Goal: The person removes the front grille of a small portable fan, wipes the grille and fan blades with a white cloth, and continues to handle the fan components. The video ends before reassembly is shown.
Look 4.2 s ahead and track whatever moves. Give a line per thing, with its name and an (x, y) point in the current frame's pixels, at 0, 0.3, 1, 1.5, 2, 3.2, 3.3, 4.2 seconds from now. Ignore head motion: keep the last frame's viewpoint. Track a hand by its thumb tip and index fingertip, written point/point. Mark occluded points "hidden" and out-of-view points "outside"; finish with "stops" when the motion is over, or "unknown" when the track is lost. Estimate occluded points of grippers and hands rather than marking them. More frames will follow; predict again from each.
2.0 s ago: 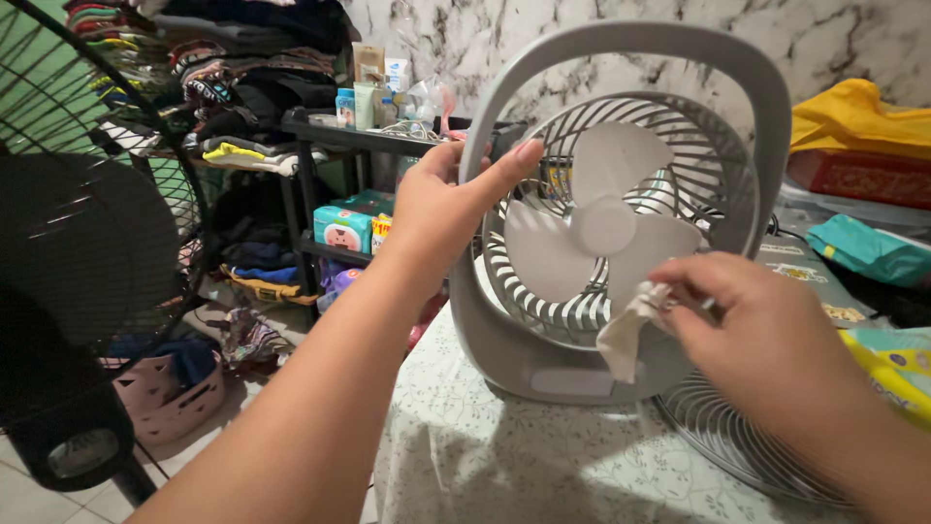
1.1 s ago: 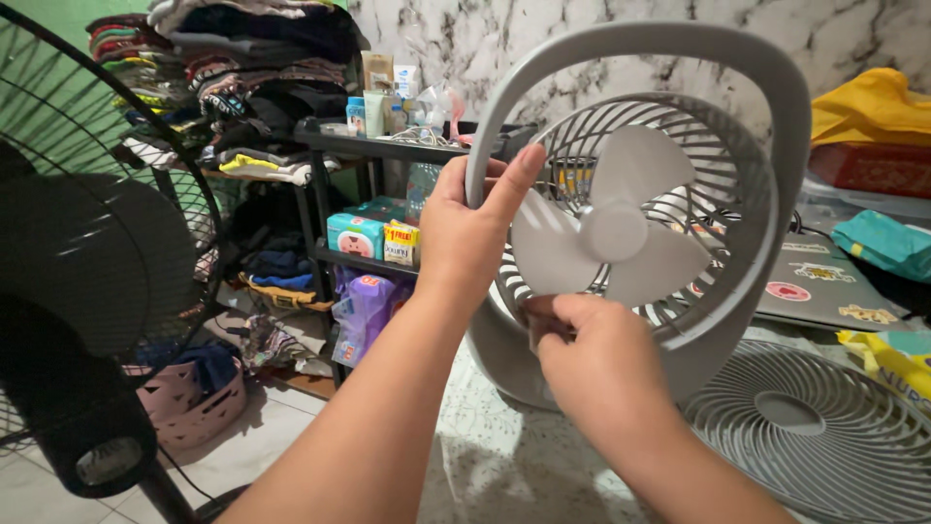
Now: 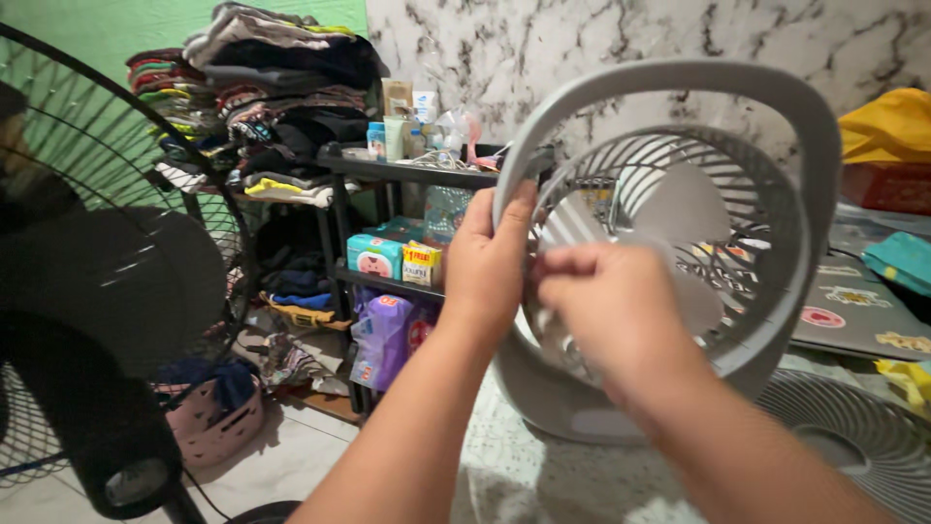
white cloth: (541, 294) (547, 246) (575, 350) (550, 348) (553, 360) (557, 344) (551, 349) (656, 349)
right hand: (546, 283)/(537, 272) (554, 217)/(556, 202) (600, 380)/(569, 340) (558, 308)/(519, 269) (557, 321)/(543, 324) (557, 359)/(541, 321) (569, 369)/(543, 333) (731, 376)/(703, 373)

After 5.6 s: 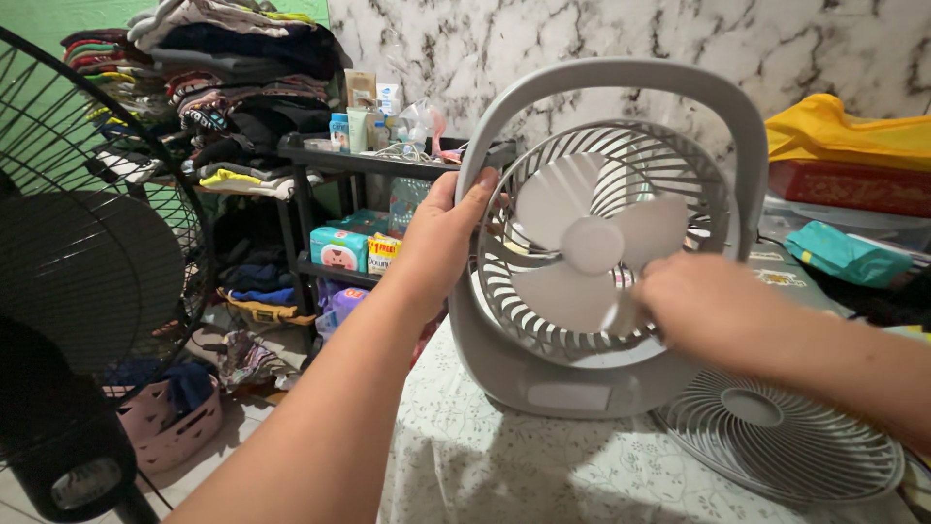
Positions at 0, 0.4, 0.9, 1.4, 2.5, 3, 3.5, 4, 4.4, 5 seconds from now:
white cloth: (626, 311) (552, 329) (528, 310) (562, 319) (518, 203) (640, 166) (670, 170) (616, 193) (604, 160) (580, 159)
left hand: (490, 176)/(498, 185) (486, 181)/(493, 185) (486, 177)/(490, 186) (486, 178)/(491, 183) (488, 185)/(494, 176) (495, 184)/(498, 180) (507, 178)/(477, 170) (586, 241)/(530, 173) (545, 222)/(527, 208) (523, 228)/(527, 195)
right hand: (675, 329)/(642, 316) (581, 353)/(561, 337) (527, 320)/(529, 307) (583, 312)/(566, 301) (537, 171)/(526, 167) (704, 163)/(693, 150) (690, 185)/(696, 179) (632, 211)/(636, 193) (609, 187)/(619, 136) (580, 196)/(570, 169)

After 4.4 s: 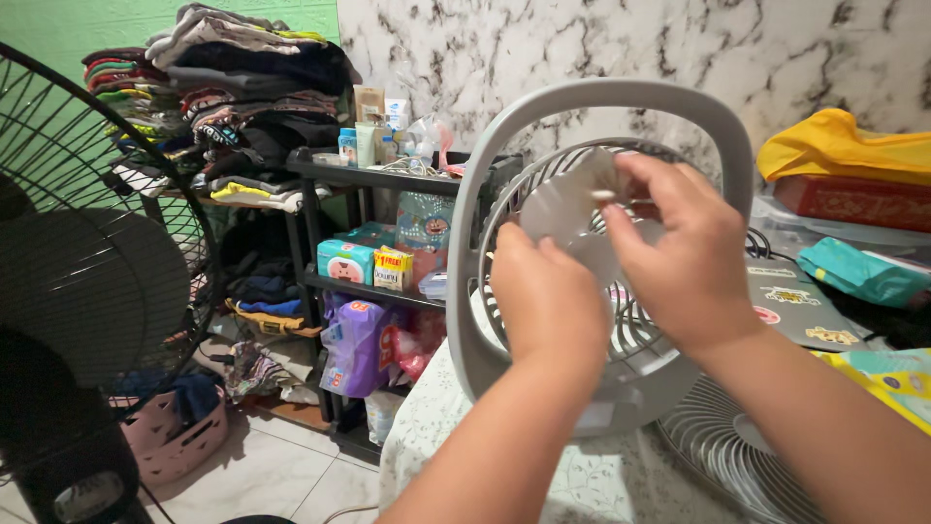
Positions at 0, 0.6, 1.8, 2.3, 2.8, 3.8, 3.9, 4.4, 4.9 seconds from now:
white cloth: (607, 183) (582, 182) (552, 259) (554, 254) (649, 181) (638, 242) (632, 231) (620, 276) (655, 293)
left hand: (547, 244)/(529, 229) (525, 250)/(529, 216) (523, 235)/(529, 212) (524, 249)/(530, 223) (552, 240)/(531, 230) (556, 248)/(546, 251) (559, 248)/(546, 256) (558, 249)/(548, 250) (561, 249)/(546, 259)
right hand: (612, 211)/(621, 159) (583, 219)/(573, 192) (554, 270)/(557, 253) (548, 252)/(553, 240) (667, 205)/(681, 190) (659, 245)/(666, 243) (653, 243)/(661, 249) (627, 236)/(618, 213) (645, 253)/(630, 225)

